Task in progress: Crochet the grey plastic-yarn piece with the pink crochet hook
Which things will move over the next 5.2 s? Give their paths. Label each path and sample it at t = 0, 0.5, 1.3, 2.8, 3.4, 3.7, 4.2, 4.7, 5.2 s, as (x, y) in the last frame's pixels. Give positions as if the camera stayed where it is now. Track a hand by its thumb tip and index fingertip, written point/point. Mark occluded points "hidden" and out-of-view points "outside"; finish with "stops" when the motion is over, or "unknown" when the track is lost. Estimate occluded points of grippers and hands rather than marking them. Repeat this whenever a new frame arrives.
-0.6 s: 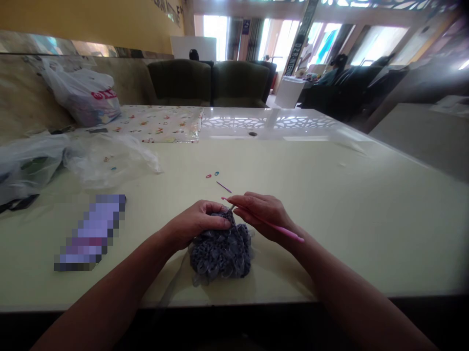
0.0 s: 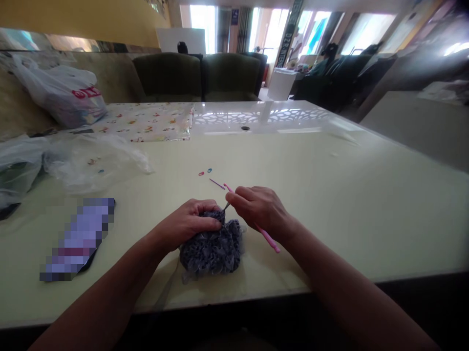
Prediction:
grey plastic-yarn crochet piece: (210, 248) (222, 238) (222, 232) (218, 238) (220, 232) (218, 228) (224, 239) (218, 238) (221, 236)
pink crochet hook: (252, 218) (263, 206) (255, 216) (238, 242) (241, 231) (227, 210) (232, 201) (227, 202) (223, 199)
left hand: (221, 226)/(217, 226) (228, 215)/(227, 219) (221, 203)/(223, 202) (218, 203)/(213, 173) (218, 199)/(209, 177) (215, 198)/(204, 175) (221, 201)/(217, 179) (216, 198)/(205, 168) (220, 211)/(209, 166)
right hand: (239, 199)/(232, 205) (235, 196)/(233, 197) (231, 206)/(234, 206) (226, 204)/(218, 204) (228, 199)/(235, 207) (224, 206)/(231, 217) (223, 205)/(238, 218) (221, 205)/(233, 219) (225, 203)/(216, 199)

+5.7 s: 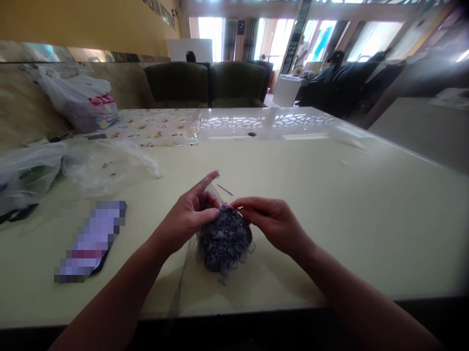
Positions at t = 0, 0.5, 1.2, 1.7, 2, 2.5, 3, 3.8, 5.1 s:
grey plastic-yarn crochet piece: (224, 242) (221, 240) (225, 242) (227, 234) (225, 235) (226, 237) (227, 232) (227, 234) (231, 231)
pink crochet hook: (237, 208) (258, 215) (260, 220) (260, 216) stops
left hand: (222, 211)/(217, 172) (222, 205)/(217, 174) (225, 207)/(223, 179) (223, 210)/(214, 172) (221, 207)/(213, 174) (222, 208)/(221, 176) (217, 196)/(216, 174) (224, 206)/(215, 176) (228, 208)/(215, 175)

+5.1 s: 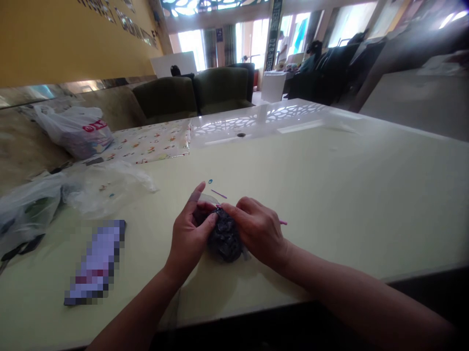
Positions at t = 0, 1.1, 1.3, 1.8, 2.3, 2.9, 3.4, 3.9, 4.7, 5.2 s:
grey plastic-yarn crochet piece: (223, 235) (223, 243) (225, 240) (214, 237) (211, 241) (220, 244) (228, 261) (221, 255) (210, 243) (214, 241)
pink crochet hook: (250, 214) (252, 217) (249, 219) (241, 232) (238, 242) (238, 237) (246, 232) (249, 229) (255, 224) (255, 226)
left hand: (217, 213)/(202, 183) (216, 216)/(215, 194) (217, 214)/(213, 193) (208, 205)/(191, 180) (193, 195)/(198, 184) (222, 216)/(205, 186) (222, 224)/(222, 192) (217, 220)/(216, 188) (210, 214)/(214, 192) (210, 214)/(213, 191)
right hand: (234, 210)/(222, 206) (229, 216)/(225, 219) (232, 213)/(226, 218) (227, 218)/(220, 225) (214, 240)/(223, 238) (224, 218)/(233, 231) (229, 235)/(234, 237) (239, 225)/(234, 236) (240, 210)/(245, 233) (241, 213)/(242, 236)

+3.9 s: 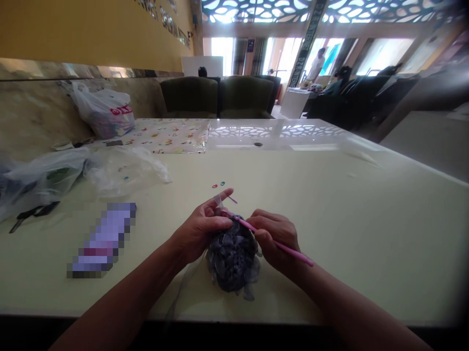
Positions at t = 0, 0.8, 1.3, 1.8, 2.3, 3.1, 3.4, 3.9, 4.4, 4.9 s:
grey plastic-yarn crochet piece: (232, 256) (220, 242) (224, 242) (231, 246) (233, 243) (224, 260) (230, 255) (224, 261) (218, 251) (230, 260)
pink crochet hook: (266, 237) (272, 233) (271, 235) (266, 228) (272, 230) (263, 245) (252, 245) (264, 246) (273, 243) (268, 234)
left hand: (232, 221)/(232, 190) (224, 214)/(231, 194) (224, 213)/(230, 193) (234, 223)/(238, 196) (233, 218)/(237, 197) (240, 226)/(238, 192) (241, 219)/(237, 197) (233, 226)/(235, 190) (223, 218)/(233, 192) (242, 233)/(248, 213)
right hand: (258, 230)/(247, 241) (259, 216)/(258, 240) (260, 219)/(255, 242) (258, 219)/(254, 235) (266, 222)/(254, 230) (239, 226)/(245, 239) (241, 221)/(242, 231) (241, 229)/(242, 236) (251, 226)/(252, 240) (242, 225)/(238, 226)

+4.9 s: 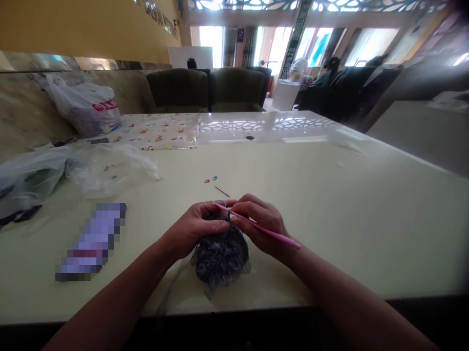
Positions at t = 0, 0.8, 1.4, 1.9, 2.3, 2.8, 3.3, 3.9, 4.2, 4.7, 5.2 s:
grey plastic-yarn crochet piece: (221, 253) (231, 236) (225, 239) (208, 245) (210, 242) (207, 244) (204, 242) (209, 238) (209, 240) (223, 237) (219, 255)
pink crochet hook: (257, 225) (265, 205) (264, 207) (261, 213) (260, 213) (262, 215) (263, 218) (265, 224) (264, 225) (248, 239) (256, 233)
left hand: (233, 226)/(239, 207) (223, 204)/(235, 200) (221, 214)/(222, 181) (214, 214)/(223, 185) (215, 199)/(219, 181) (212, 210)/(222, 185) (211, 206)/(221, 184) (209, 216)/(222, 193) (217, 211)/(220, 186) (224, 212)/(213, 180) (218, 216)/(227, 189)
right hand: (232, 218)/(228, 220) (247, 194)/(242, 209) (244, 197)/(239, 212) (241, 208)/(232, 220) (240, 206)/(231, 217) (241, 210)/(231, 223) (239, 212)/(230, 223) (238, 215)/(231, 222) (237, 217)/(232, 227) (231, 213)/(237, 226) (233, 223)/(233, 228)

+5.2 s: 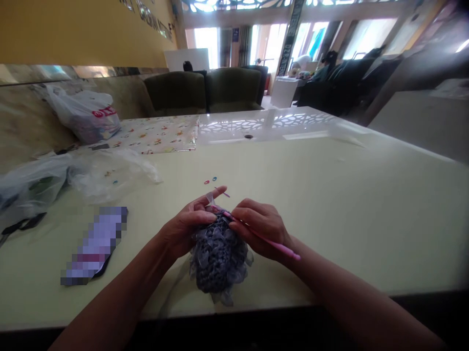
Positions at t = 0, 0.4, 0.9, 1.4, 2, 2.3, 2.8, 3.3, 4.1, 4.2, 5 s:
grey plastic-yarn crochet piece: (219, 255) (212, 245) (222, 246) (227, 246) (222, 250) (215, 258) (217, 249) (228, 250) (232, 262) (223, 261) (204, 217)
pink crochet hook: (256, 232) (265, 215) (256, 216) (257, 226) (246, 238) (255, 244) (256, 217) (263, 213) (263, 222) (256, 220) (220, 197)
left hand: (217, 217)/(226, 189) (213, 212)/(220, 186) (223, 219)/(229, 194) (226, 212)/(224, 186) (228, 215)/(224, 189) (217, 221)/(231, 194) (226, 220)/(231, 201) (232, 221)/(235, 207) (237, 220)/(240, 228) (226, 206)/(228, 229) (210, 201)/(216, 209)
right hand: (233, 223)/(233, 228) (240, 208)/(246, 225) (234, 210)/(239, 220) (234, 213)/(238, 220) (229, 214)/(236, 225) (230, 232)/(237, 235) (234, 213)/(242, 225) (240, 206)/(248, 222) (238, 218)/(238, 223) (233, 214)/(235, 222) (214, 228)/(216, 211)

